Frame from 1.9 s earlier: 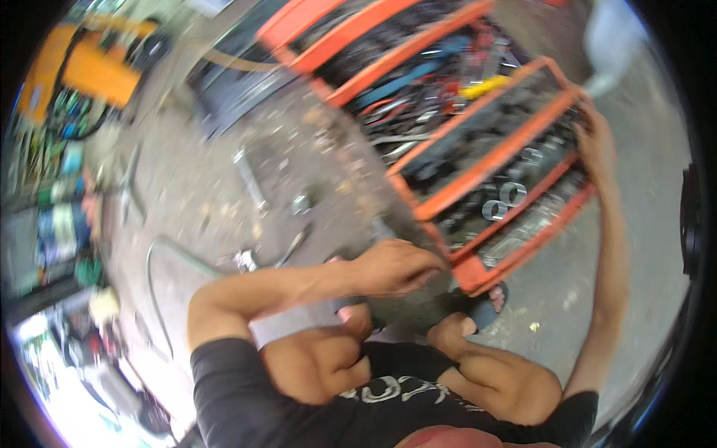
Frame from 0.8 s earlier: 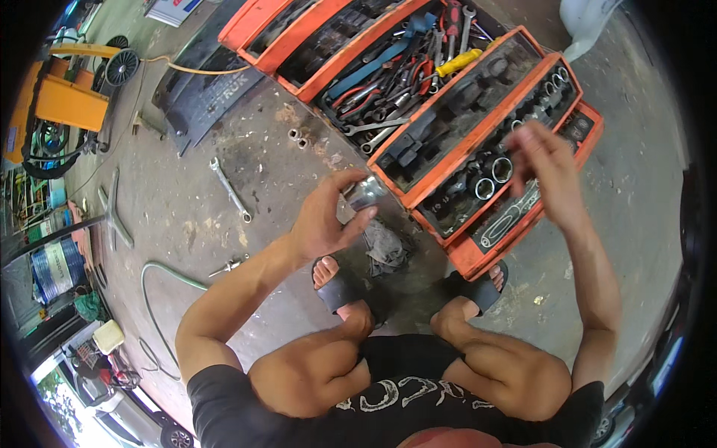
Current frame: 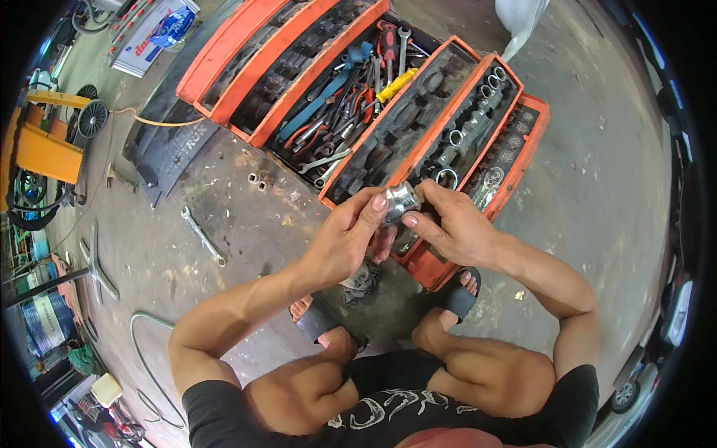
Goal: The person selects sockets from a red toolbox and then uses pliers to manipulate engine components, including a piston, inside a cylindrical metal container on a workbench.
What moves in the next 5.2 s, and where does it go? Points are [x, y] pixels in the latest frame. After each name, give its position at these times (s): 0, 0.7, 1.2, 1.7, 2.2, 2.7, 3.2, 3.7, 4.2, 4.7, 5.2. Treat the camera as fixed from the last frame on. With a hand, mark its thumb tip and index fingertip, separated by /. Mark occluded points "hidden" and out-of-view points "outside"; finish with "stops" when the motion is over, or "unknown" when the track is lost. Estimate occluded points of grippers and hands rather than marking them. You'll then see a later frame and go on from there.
large chrome socket: [400, 202] [396, 272] [501, 150] [501, 159] [501, 170] [508, 170] [514, 171] [507, 157] [516, 147] [498, 189] hidden
left hand: [382, 195]/[402, 205] [385, 287]/[384, 275] [341, 293]/[360, 278] [348, 286]/[340, 274] [349, 287]/[341, 273] [348, 287]/[342, 272] [346, 290]/[342, 274] [344, 289]/[338, 274] [348, 291]/[343, 277] [396, 307]/[396, 296] [415, 228]/[422, 218]
right hand: [405, 222]/[419, 210] [397, 287]/[383, 253] [516, 124]/[452, 140] [521, 137]/[467, 147] [511, 152]/[466, 146] [507, 178]/[466, 133] [525, 184]/[474, 130] [529, 160]/[476, 127] [518, 145]/[512, 130] [481, 177]/[481, 174] [452, 193]/[444, 166]

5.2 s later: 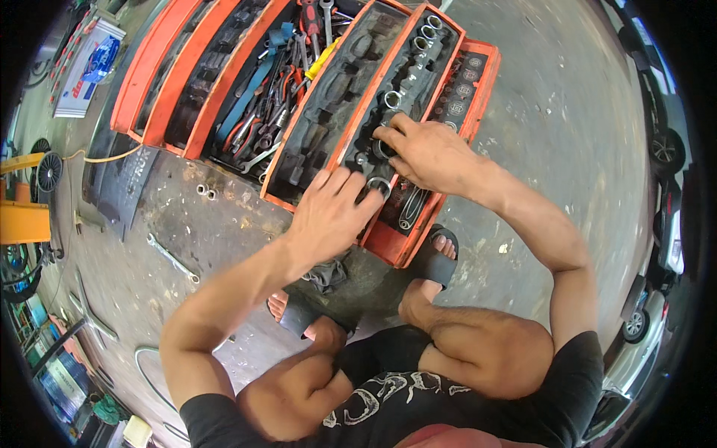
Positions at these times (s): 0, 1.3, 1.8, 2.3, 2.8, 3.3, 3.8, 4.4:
medium chrome socket: [378, 188] [314, 191] [310, 197] [314, 206] [362, 203] stops
wide chrome socket: [384, 147] [386, 144] [363, 179] [371, 175] stops
left hand: [363, 208]/[369, 196] [307, 200]/[310, 202] [306, 209]/[305, 212] [312, 220]/[304, 224] [348, 228]/[357, 211] [327, 247]/[326, 233] [246, 245]/[233, 237] [215, 209]/[206, 203]
right hand: [398, 161]/[384, 134] [398, 162]/[388, 131] [369, 192]/[366, 161] [376, 194]/[361, 161] [386, 186]/[369, 155] [399, 193]/[383, 168] [423, 184]/[378, 183] [389, 220]/[362, 219]

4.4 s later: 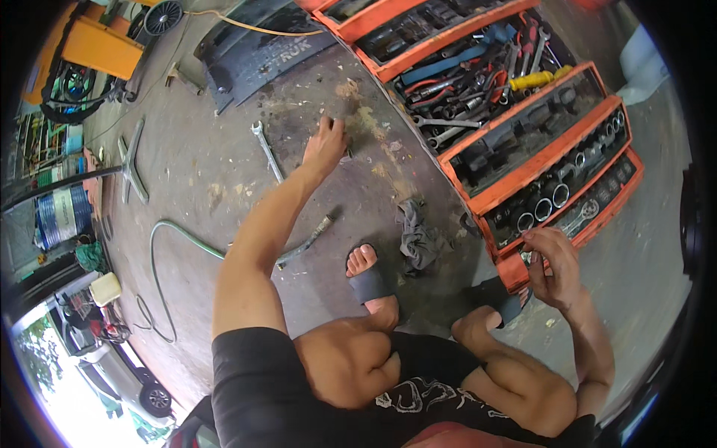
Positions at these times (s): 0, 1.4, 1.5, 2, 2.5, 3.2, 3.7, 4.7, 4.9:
short chrome socket: hidden [491, 208] [489, 208] [545, 226] [593, 182] [534, 261] [544, 233] hidden hidden
short chrome socket: [365, 123] [365, 123] [365, 123] hidden hidden [506, 222] [515, 217] hidden hidden
left hand: [351, 137]/[344, 126] [493, 225]/[505, 194] [493, 225]/[498, 201] [286, 215]/[271, 209] [310, 198]/[307, 194] [499, 246]/[533, 180] [505, 234]/[511, 199] [532, 172]/[550, 164] [590, 158]/[601, 148]
right hand: [538, 252]/[532, 240] [524, 202]/[497, 211] [514, 212]/[494, 213] [556, 243]/[552, 215] [618, 190]/[592, 185] [537, 225]/[521, 239] [523, 243]/[530, 204] [535, 247]/[523, 238] [541, 255]/[526, 241]

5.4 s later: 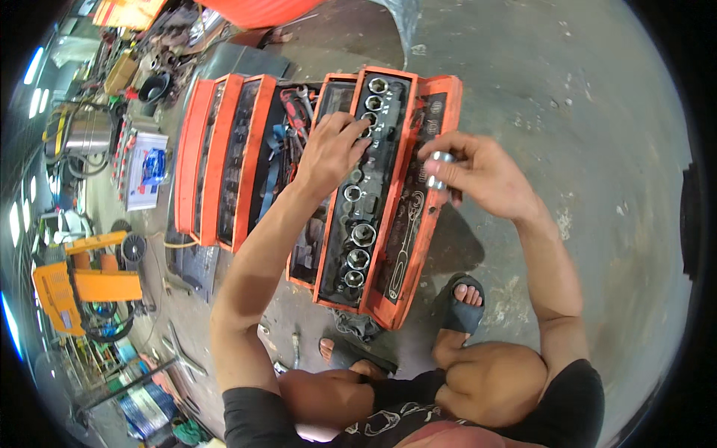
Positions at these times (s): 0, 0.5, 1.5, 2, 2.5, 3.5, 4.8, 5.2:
short chrome socket: [439, 170] [398, 125] hidden hidden hidden hidden hidden hidden
small narrow chrome socket: hidden hidden hidden hidden [263, 206] [313, 243] [335, 268] [335, 268]
left hand: [365, 146]/[367, 126] [258, 141]/[249, 135] [286, 201]/[284, 195] [293, 196]/[291, 179] [277, 217]/[260, 196] [315, 252]/[314, 235] [294, 220]/[293, 210] [303, 188]/[299, 178]
right hand: [426, 170]/[422, 167] [426, 115]/[416, 111] [470, 256]/[465, 256] [447, 338]/[442, 341] [443, 335]/[442, 339] [440, 299]/[441, 313] [459, 296]/[464, 293] [461, 296]/[463, 298]

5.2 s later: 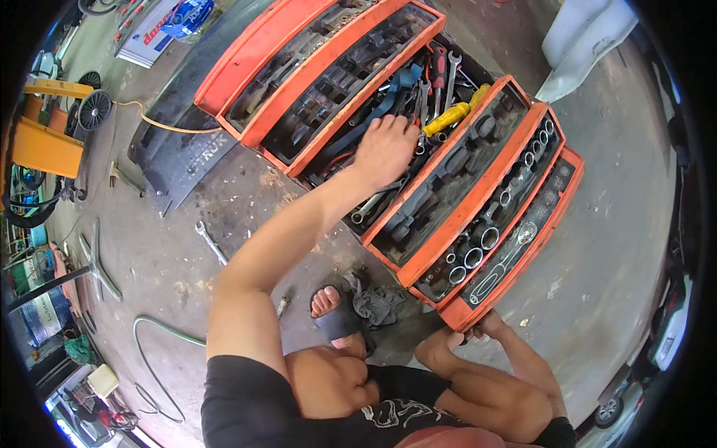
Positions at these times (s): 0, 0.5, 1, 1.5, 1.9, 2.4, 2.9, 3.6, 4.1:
yellow-handled screwdriver: [445, 120] [438, 101] [391, 107] [399, 169] stops
orange and black long-nose pliers: hidden hidden [392, 166] [371, 171] [381, 127] [441, 155] [455, 160] [478, 134] [481, 137]
left hand: [406, 145]/[409, 133] [411, 124]/[411, 108] [374, 144]/[372, 133] [366, 178]/[353, 167] [376, 118]/[393, 112] [437, 114]/[445, 132] [441, 178]/[452, 160] [459, 152]/[471, 132] [461, 148]/[477, 131]
right hand: [469, 311]/[465, 313] [470, 309]/[467, 314] [468, 310]/[464, 312] [464, 310]/[462, 307] [462, 310]/[459, 307] [464, 312]/[457, 318] [461, 311]/[455, 317] [460, 311]/[456, 326] [463, 315]/[457, 317]

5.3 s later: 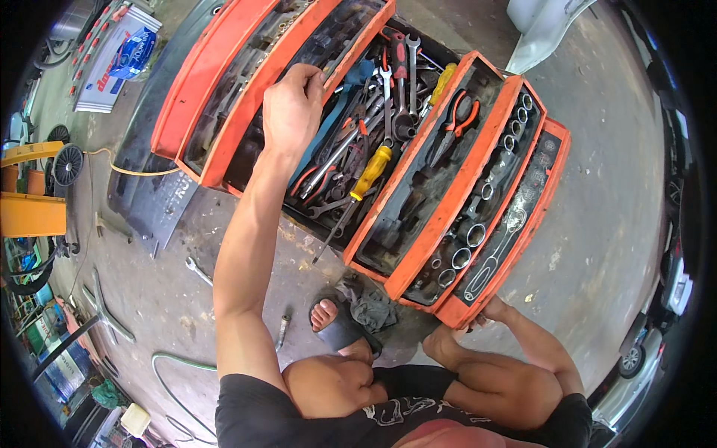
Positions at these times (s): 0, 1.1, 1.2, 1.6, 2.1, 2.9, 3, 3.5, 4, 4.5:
orange-handled combination pliers: hidden hidden hidden hidden [321, 156] [347, 189] [425, 235] [469, 300] [472, 325] [521, 308]
left hand: [319, 77]/[315, 75] [315, 178]/[311, 171] [320, 181]/[315, 172] [309, 185]/[302, 178] [314, 161]/[307, 171] [380, 223]/[368, 234] [427, 259]/[420, 268] [475, 311]/[461, 337] [467, 336]/[433, 352] [532, 334]/[518, 325]
right hand: [472, 305]/[466, 300] [465, 307]/[463, 307] [463, 303]/[459, 305] [458, 297]/[458, 310] [462, 295]/[457, 300] [501, 328]/[494, 328] [505, 323]/[493, 305] [470, 326]/[453, 306] [462, 348]/[462, 346] [503, 315]/[497, 301]

